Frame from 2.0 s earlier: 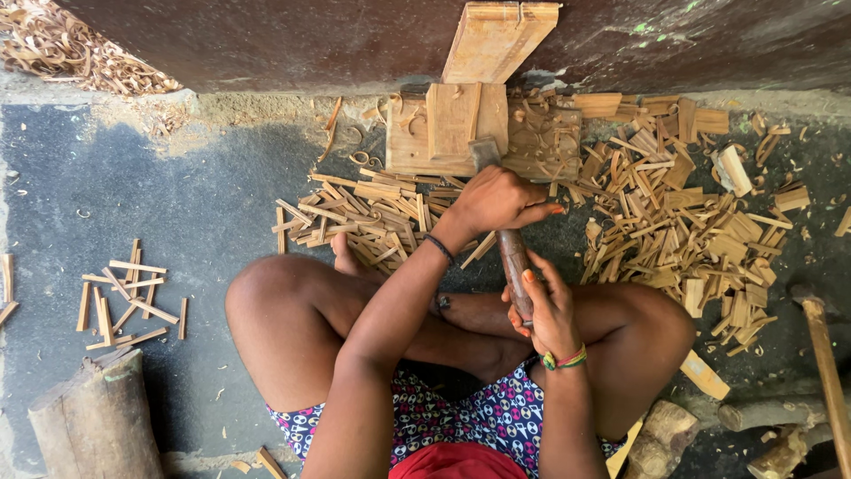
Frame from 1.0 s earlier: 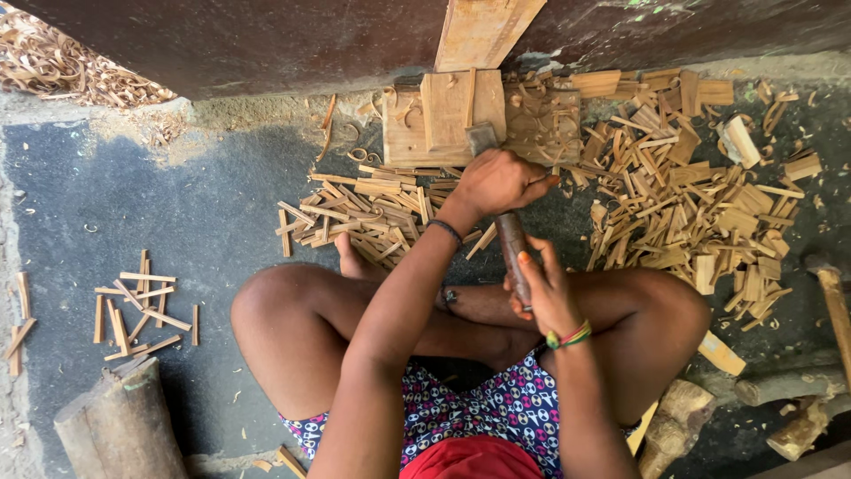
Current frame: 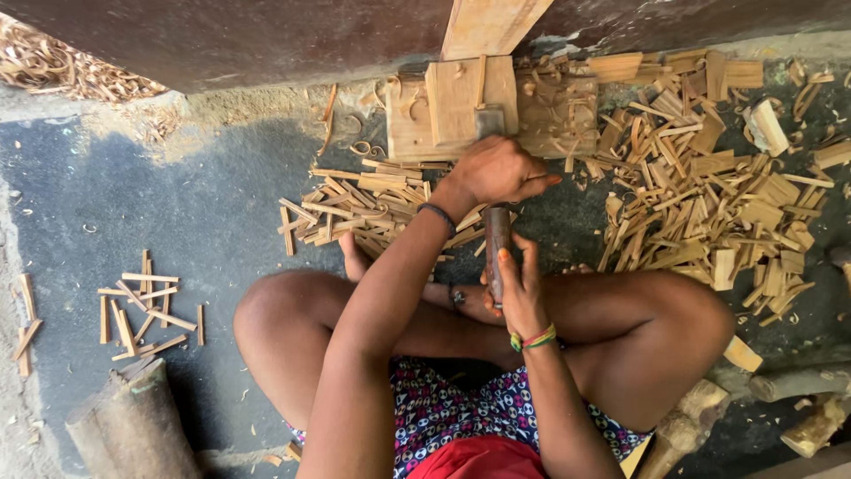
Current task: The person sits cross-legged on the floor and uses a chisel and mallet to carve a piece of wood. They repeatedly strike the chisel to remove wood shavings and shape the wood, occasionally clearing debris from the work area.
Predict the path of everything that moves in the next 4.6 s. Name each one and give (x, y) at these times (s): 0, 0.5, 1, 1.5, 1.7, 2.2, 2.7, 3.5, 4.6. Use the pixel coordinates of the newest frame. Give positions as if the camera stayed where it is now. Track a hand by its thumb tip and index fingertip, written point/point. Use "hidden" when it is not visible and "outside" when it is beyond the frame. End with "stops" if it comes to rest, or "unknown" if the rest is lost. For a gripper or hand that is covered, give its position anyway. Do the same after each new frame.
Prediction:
wide chisel with wooden handle: (496, 209) (499, 168) (526, 172) (560, 234) (564, 228) (562, 232) (523, 237) (513, 232) (499, 176)
thin wooden strip: (481, 82) (481, 82) (481, 82) (495, 95) (495, 98) (472, 104) (479, 95) stops
left hand: (553, 185)/(537, 182) (560, 138)/(545, 135) (506, 158)/(492, 148) (514, 150)/(507, 110) (516, 148)/(507, 115) (491, 143)/(482, 90) (570, 230)/(571, 173) (564, 216)/(535, 206) (558, 145)/(529, 147)
right hand: (505, 252)/(504, 237) (506, 208)/(504, 198) (538, 214)/(530, 209) (568, 276)/(567, 267) (570, 274)/(568, 267) (567, 276)/(565, 267) (537, 281)/(534, 273) (529, 275)/(525, 268) (508, 217)/(507, 217)

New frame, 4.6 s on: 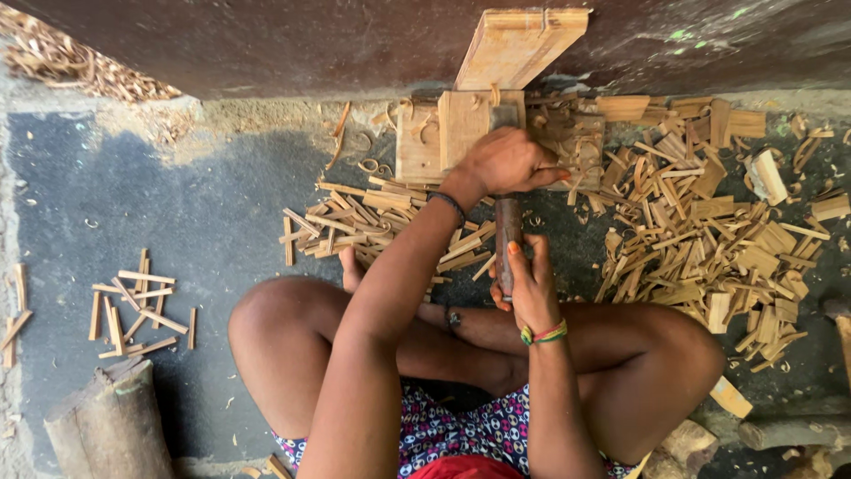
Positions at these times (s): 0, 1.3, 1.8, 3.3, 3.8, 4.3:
wide chisel with wooden handle: (507, 204) (568, 255) (568, 261) (523, 254) (514, 247) (505, 222)
thin wooden strip: (495, 98) (497, 128) (499, 136) (493, 120) stops
left hand: (565, 177)/(537, 177) (507, 169)/(500, 137) (508, 173)/(504, 143) (570, 235)/(553, 228) (564, 223)/(549, 218) (553, 203)/(533, 201)
right hand: (514, 244)/(512, 243) (574, 298)/(570, 294) (572, 304)/(570, 296) (541, 298)/(535, 292) (524, 289)/(523, 289) (512, 265)/(512, 266)

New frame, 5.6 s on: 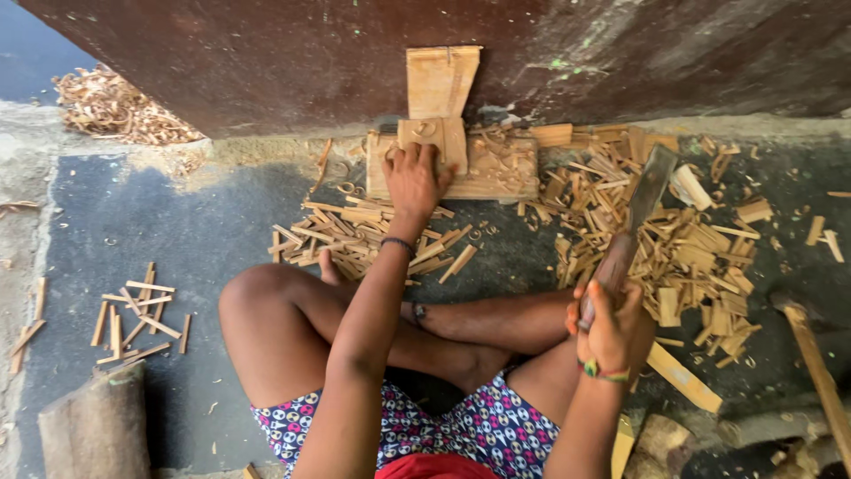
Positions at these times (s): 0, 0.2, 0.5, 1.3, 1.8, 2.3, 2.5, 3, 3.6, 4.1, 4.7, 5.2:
wide chisel with wooden handle: (625, 237) (617, 281) (611, 274) (746, 347) (615, 279) (675, 269) (666, 271) (660, 276) (640, 256) (630, 266) (528, 245) (494, 243)
thin wooden strip: (443, 142) (447, 144) (332, 179) (137, 298) stops
thin wooden strip: hidden hidden hidden hidden hidden hidden (324, 206) (417, 175) (406, 134) (433, 131) (442, 135) (442, 135)
left hand: (450, 160)/(431, 148) (438, 157)/(430, 152) (315, 218)/(303, 216) (294, 260)/(274, 241) (294, 226)/(299, 207) (313, 222)/(313, 219) (315, 223)/(306, 212) (421, 186)/(399, 186) (416, 146)/(399, 155) (441, 134)/(424, 144) (456, 178)/(444, 150) (505, 218)/(503, 197)
right hand: (593, 281)/(600, 282) (594, 324)/(606, 311) (586, 321)/(605, 314) (714, 395)/(691, 358) (592, 328)/(612, 325) (619, 315)/(637, 304) (613, 320)/(630, 316) (611, 324)/(626, 317) (600, 303)/(615, 299) (597, 319)/(607, 312) (509, 300)/(527, 281) (483, 287)/(508, 253)

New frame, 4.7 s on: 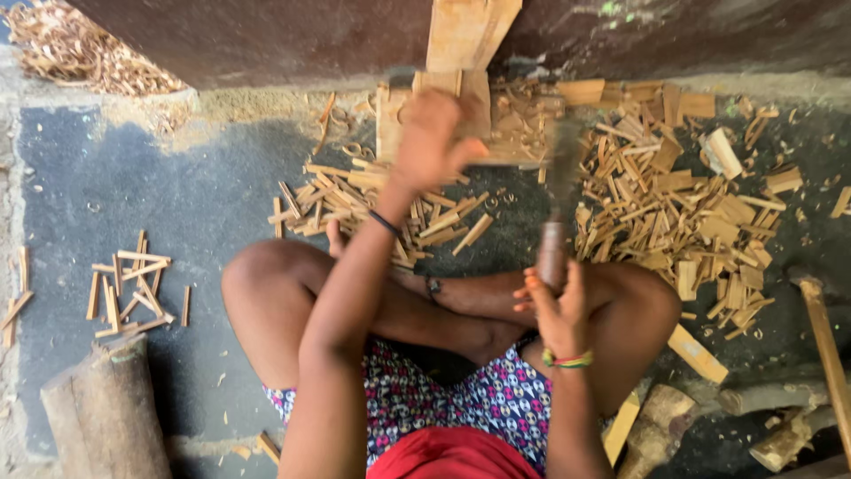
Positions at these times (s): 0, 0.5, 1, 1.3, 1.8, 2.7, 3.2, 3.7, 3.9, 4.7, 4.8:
wide chisel with wooden handle: (555, 220) (517, 216) (493, 219) (492, 219) (487, 217) (477, 181) (477, 144) (547, 181) (527, 197) (514, 219) (507, 219)
left hand: (486, 150)/(470, 113) (537, 195)/(534, 169) (544, 206)/(522, 202) (543, 202)/(520, 200) (541, 199)/(504, 196) (533, 173)/(505, 169) (537, 119)/(518, 113) (480, 124)/(466, 104) (476, 130)/(459, 90) (552, 202)/(552, 157) (556, 208)/(540, 188)
right hand: (532, 278)/(550, 258) (504, 264)/(531, 228) (492, 268)/(513, 232) (490, 266)/(511, 229) (485, 267)/(507, 229) (464, 230)/(494, 193) (468, 188)/(493, 149) (534, 222)/(557, 193) (521, 242)/(545, 208) (512, 267)/(531, 231) (509, 267)/(526, 230)

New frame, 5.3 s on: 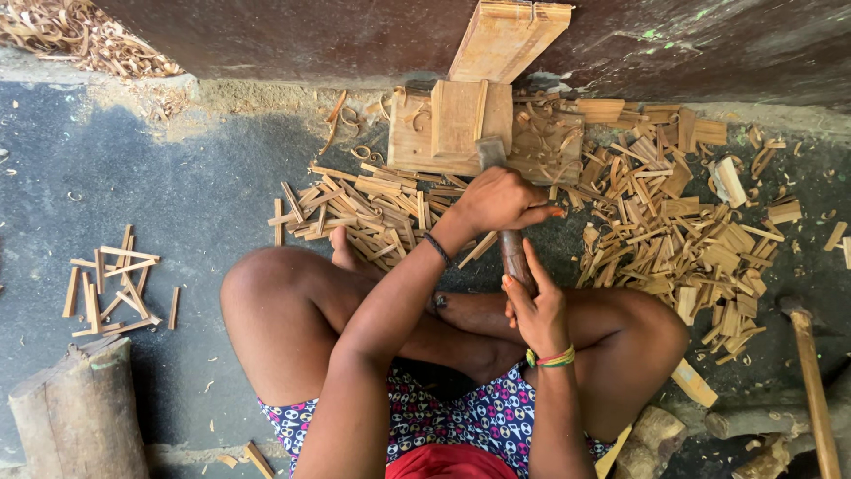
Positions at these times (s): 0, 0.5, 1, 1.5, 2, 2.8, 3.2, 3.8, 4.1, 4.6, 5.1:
wide chisel with wooden handle: (507, 230) (498, 225) (491, 218) (492, 198) (489, 167) (547, 222) (538, 230) (513, 230) (508, 231) (502, 224) (493, 206)
left hand: (556, 215)/(531, 210) (553, 206)/(537, 201) (543, 200)/(521, 199) (541, 181)/(534, 179) (545, 136)/(524, 136) (484, 139)/(476, 103) (481, 140)/(463, 111) (561, 221)/(560, 177) (562, 220)/(532, 210) (555, 205)/(526, 204) (549, 191)/(527, 187)
right hand: (506, 280)/(525, 240) (491, 273)/(515, 235) (478, 266)/(505, 229) (480, 247)/(510, 206) (478, 205)/(506, 165) (535, 268)/(558, 235) (528, 275)/(552, 241) (507, 281)/(529, 243) (505, 279)/(527, 240) (497, 276)/(519, 236) (480, 255)/(509, 216)

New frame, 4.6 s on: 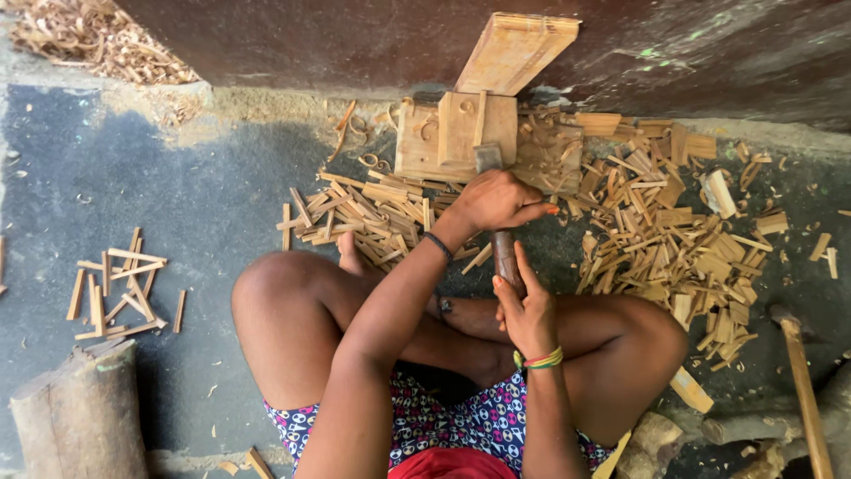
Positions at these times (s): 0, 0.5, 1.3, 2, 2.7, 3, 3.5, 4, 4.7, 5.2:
wide chisel with wooden handle: (500, 232) (491, 214) (488, 173) (527, 230) (521, 236) (508, 238) (502, 232) (493, 213) (495, 171) (546, 218)
left hand: (552, 213)/(524, 212) (546, 199)/(525, 196) (545, 154)/(530, 147) (483, 155)/(474, 122) (532, 192)/(520, 134) (559, 232)/(540, 215) (554, 214)/(525, 212) (547, 198)/(522, 195) (553, 152)/(536, 145) (484, 166)/(476, 142)
right hand: (495, 282)/(517, 243) (479, 262)/(507, 224) (476, 217)/(500, 181) (522, 268)/(540, 240) (523, 282)/(538, 251) (512, 283)/(523, 252) (507, 276)/(518, 244) (488, 257)/(507, 224) (495, 212)/(509, 182) (542, 253)/(555, 225)

